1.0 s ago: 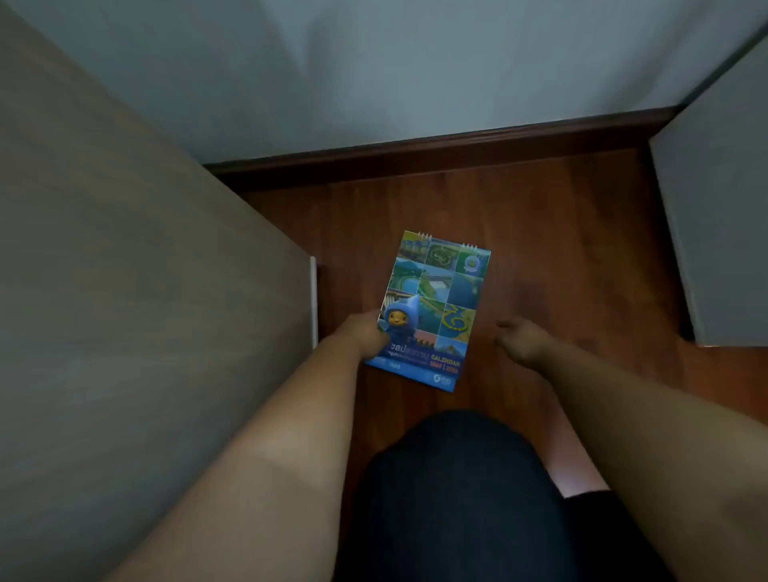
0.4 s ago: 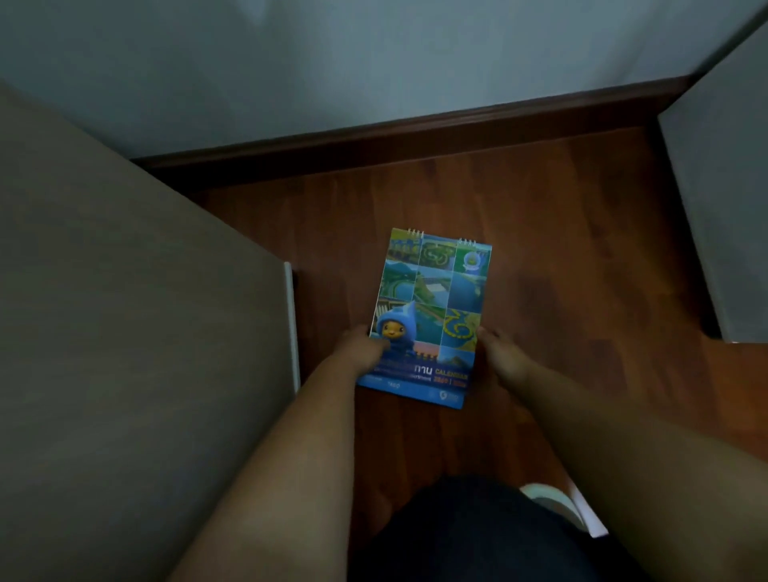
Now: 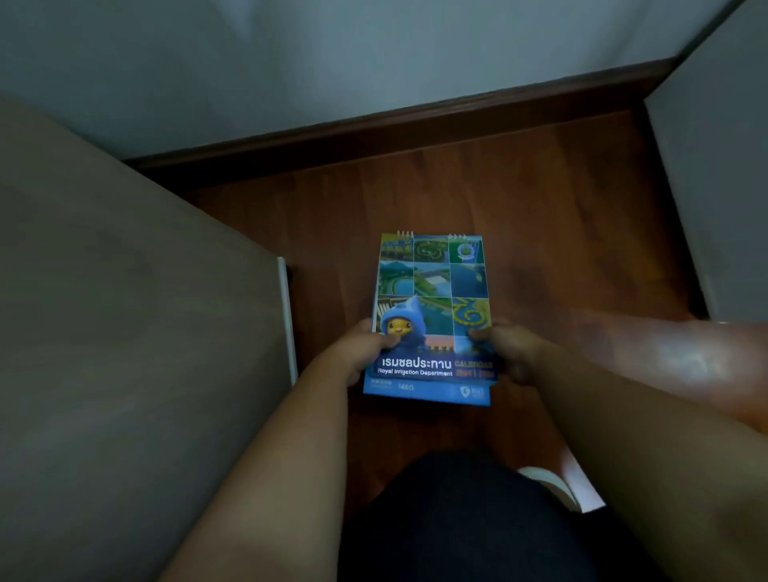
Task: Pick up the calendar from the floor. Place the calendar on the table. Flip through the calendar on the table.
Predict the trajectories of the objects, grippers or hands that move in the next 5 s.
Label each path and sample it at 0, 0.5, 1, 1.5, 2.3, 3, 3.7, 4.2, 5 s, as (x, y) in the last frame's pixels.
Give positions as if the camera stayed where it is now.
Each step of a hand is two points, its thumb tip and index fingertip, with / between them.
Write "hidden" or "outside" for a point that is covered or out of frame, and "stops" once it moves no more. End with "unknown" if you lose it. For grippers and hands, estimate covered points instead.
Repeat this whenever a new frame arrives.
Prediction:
blue spiral-bound desk calendar: (432, 316) (519, 54) hidden hidden hidden hidden hidden hidden hidden
left hand: (402, 341)/(395, 332) (402, 234)/(340, 84) unknown
right hand: (467, 337)/(466, 336) (681, 155)/(658, 67) unknown

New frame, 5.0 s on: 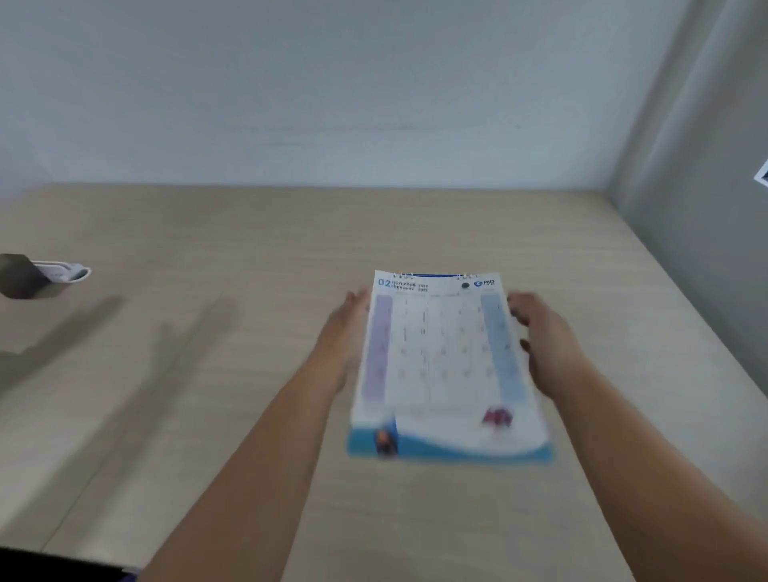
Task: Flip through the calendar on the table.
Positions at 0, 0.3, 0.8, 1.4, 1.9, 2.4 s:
blue spiral-bound desk calendar: (439, 350) (432, 335) (433, 349) (434, 338) (433, 342) (444, 287)
left hand: (373, 285)/(383, 304) (362, 262)/(357, 268) (385, 306)/(386, 310) (368, 223)/(403, 237) (384, 285)/(399, 306) (403, 219)/(404, 238)
right hand: (497, 296)/(484, 307) (509, 270)/(505, 273) (466, 337)/(457, 332) (494, 250)/(492, 244) (485, 283)/(475, 298) (493, 216)/(493, 239)

